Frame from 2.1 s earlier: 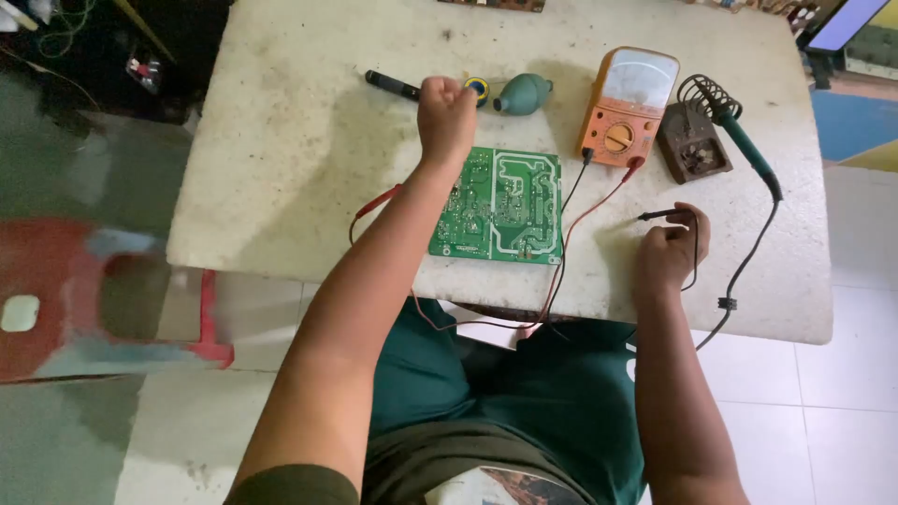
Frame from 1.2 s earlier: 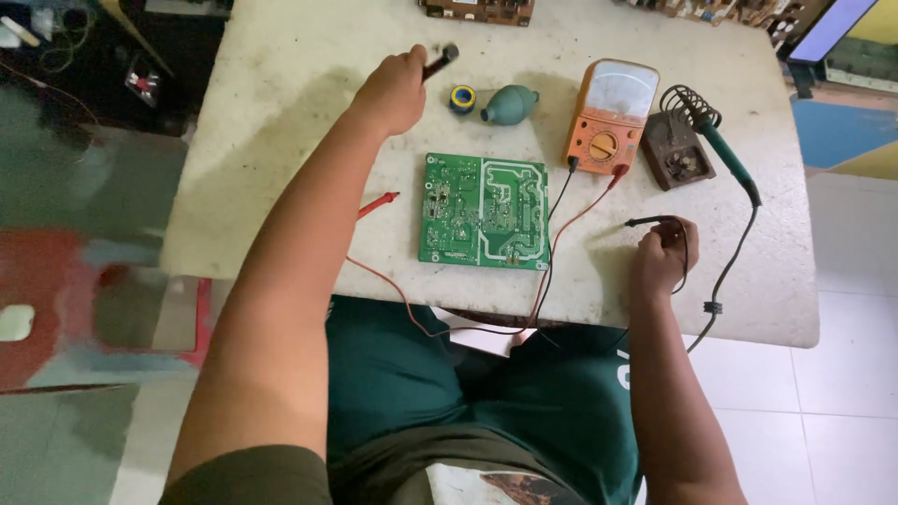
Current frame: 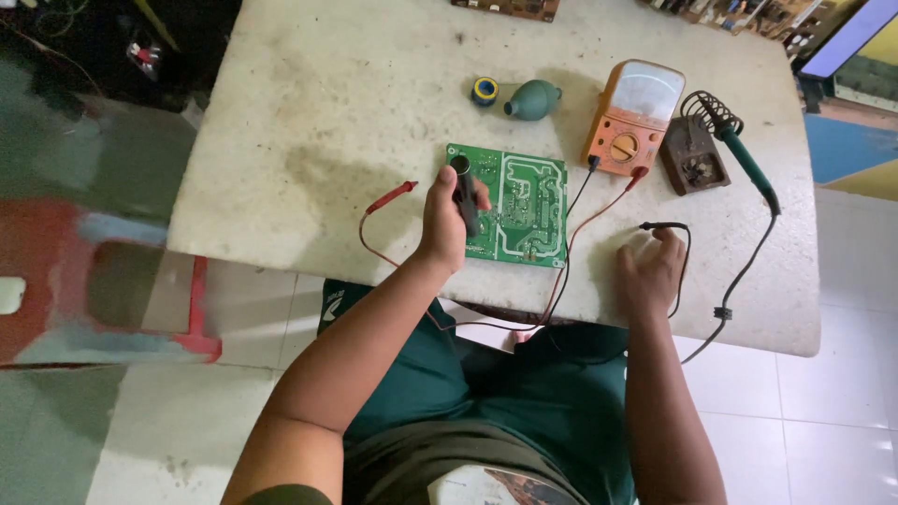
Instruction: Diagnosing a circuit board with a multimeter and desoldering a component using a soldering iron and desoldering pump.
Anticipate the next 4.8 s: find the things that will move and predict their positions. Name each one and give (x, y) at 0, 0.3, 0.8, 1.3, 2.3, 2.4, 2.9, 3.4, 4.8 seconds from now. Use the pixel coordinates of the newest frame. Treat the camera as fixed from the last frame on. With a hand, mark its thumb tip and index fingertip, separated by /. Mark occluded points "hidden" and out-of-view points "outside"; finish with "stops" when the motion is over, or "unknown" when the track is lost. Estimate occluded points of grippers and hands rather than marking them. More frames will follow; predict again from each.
black desoldering pump: (466, 198) (481, 205) (515, 210) (498, 202) (501, 205) (508, 223) (503, 222) (521, 216) (437, 218)
left hand: (445, 166)/(484, 204) (483, 177)/(503, 219) (519, 214)/(514, 202) (501, 184)/(513, 214) (521, 217)/(521, 228) (505, 236)/(520, 248) (512, 222)/(506, 248) (535, 224)/(521, 241) (448, 218)/(449, 212)
right hand: (625, 256)/(653, 237) (630, 255)/(652, 239) (634, 259)/(652, 241) (633, 258)/(651, 242) (633, 262)/(649, 245) (633, 261)/(650, 243) (634, 256)/(649, 241) (632, 254)/(648, 239) (701, 219)/(711, 209)

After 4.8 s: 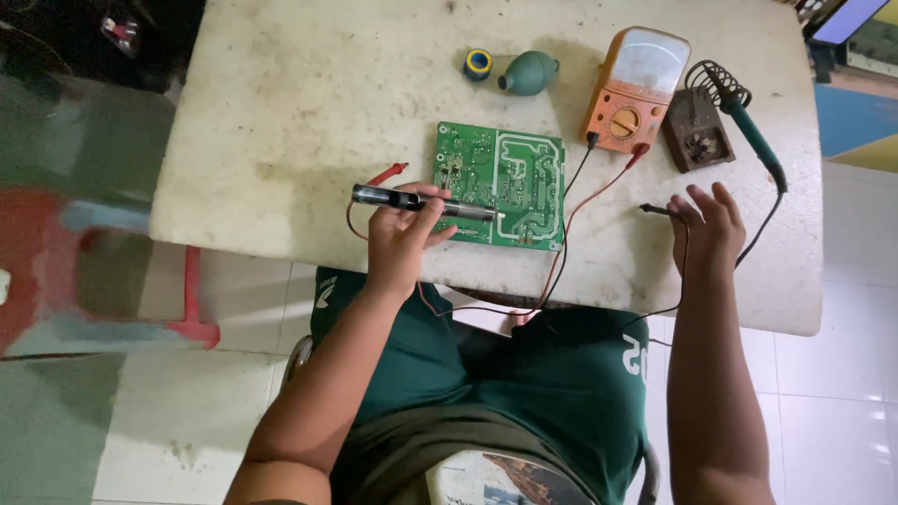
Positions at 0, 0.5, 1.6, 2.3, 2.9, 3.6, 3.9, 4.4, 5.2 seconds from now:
black desoldering pump: (425, 203) (398, 216) (452, 181) (464, 178) (464, 178) (468, 180) stops
teal-handled soldering iron: (747, 128) (764, 128) (617, 250) (620, 242) stops
left hand: (437, 203)/(439, 197) (400, 211)/(402, 205) (470, 180)/(464, 175) (480, 183)/(476, 173) stops
right hand: (701, 197)/(712, 187) (793, 153)/(795, 141) (624, 258)/(635, 246) (615, 243)/(630, 244) stops

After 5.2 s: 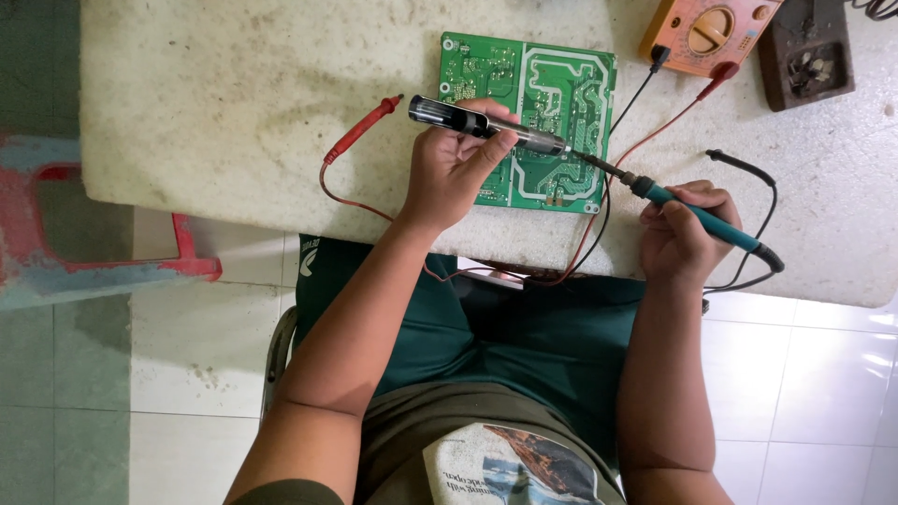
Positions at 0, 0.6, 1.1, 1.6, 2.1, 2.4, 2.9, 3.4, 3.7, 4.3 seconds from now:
black desoldering pump: (490, 128) (490, 128) (486, 128) (426, 157) (473, 199) (498, 181) (452, 152) (409, 147) (420, 150) (416, 161)
teal-handled soldering iron: (671, 203) (671, 204) (676, 202) (685, 200) (683, 201) (684, 201) (684, 200) (648, 208) (633, 203) (632, 205)
left hand: (508, 139)/(505, 117) (509, 138)/(512, 124) (509, 141)/(511, 125) (469, 165)/(464, 172) (448, 241)/(492, 210) (518, 176)/(511, 200) (466, 156)/(479, 171) (420, 140)/(422, 129) (425, 144)/(414, 135) (424, 149)/(413, 147)
right hand: (666, 203)/(681, 206) (669, 206)/(679, 205) (677, 204)/(688, 202) (684, 207)/(699, 204) (681, 206)/(696, 204) (682, 206)/(697, 202) (684, 205)/(697, 202) (649, 214)/(659, 205) (624, 206)/(640, 203) (624, 204)/(639, 205)

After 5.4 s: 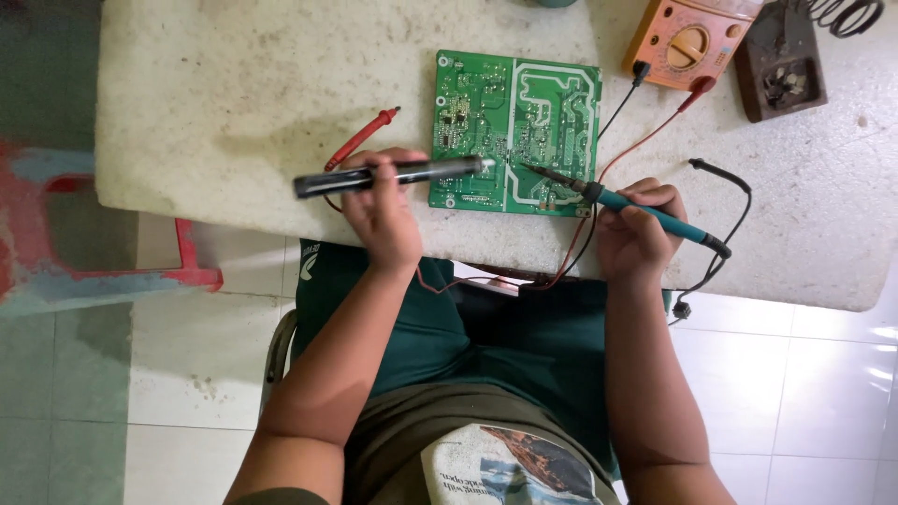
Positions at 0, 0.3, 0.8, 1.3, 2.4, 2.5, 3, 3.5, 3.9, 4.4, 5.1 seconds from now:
black desoldering pump: (391, 175) (361, 223) (415, 248) (420, 220) (437, 152) (440, 162) (454, 172) (454, 174) (455, 174) stops
teal-handled soldering iron: (626, 208) (625, 207) (626, 207) (626, 207) (647, 215) (657, 205) (645, 214) (636, 220) stops
left hand: (386, 164)/(384, 164) (357, 241)/(388, 222) (406, 277)/(439, 256) (433, 215)/(457, 220) (445, 151)/(430, 138) (450, 163)/(434, 147) (473, 179)/(445, 158) stops
right hand: (623, 210)/(633, 208) (624, 211)/(636, 209) (625, 213)/(637, 209) (625, 213)/(636, 207) (678, 229)/(679, 218) (691, 225)/(682, 203) (633, 209)/(649, 210) (625, 215)/(641, 221) stops

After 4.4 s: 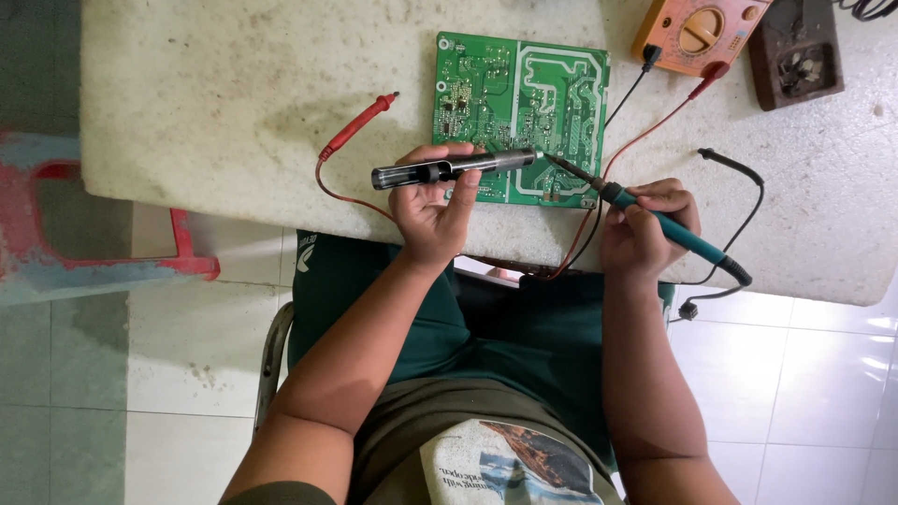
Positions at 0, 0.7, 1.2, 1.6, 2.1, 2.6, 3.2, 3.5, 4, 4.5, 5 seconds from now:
black desoldering pump: (456, 167) (462, 163) (446, 170) (382, 202) (412, 239) (433, 241) (392, 227) (377, 216) (434, 171) (460, 176) (468, 177)
left hand: (477, 174)/(446, 153) (481, 170)/(450, 150) (458, 173)/(431, 156) (397, 179)/(382, 188) (388, 268)/(441, 251) (446, 242)/(438, 217) (438, 229)/(430, 224) (412, 216)/(406, 209) (459, 166)/(437, 156) (490, 177)/(465, 155) (492, 178)/(471, 154)

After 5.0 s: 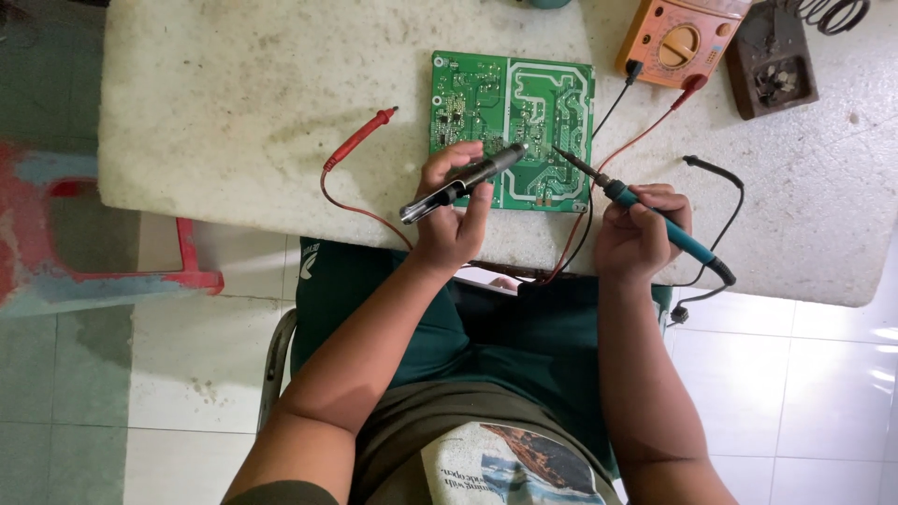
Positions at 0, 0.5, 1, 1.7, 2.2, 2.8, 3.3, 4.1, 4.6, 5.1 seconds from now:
right hand: (634, 210)/(647, 207) (636, 208)/(647, 206) (640, 205)/(651, 203) (628, 203)/(639, 200) (617, 199)/(625, 197) (617, 198)/(625, 197) (617, 197)/(624, 197) (633, 204)/(643, 200) stops

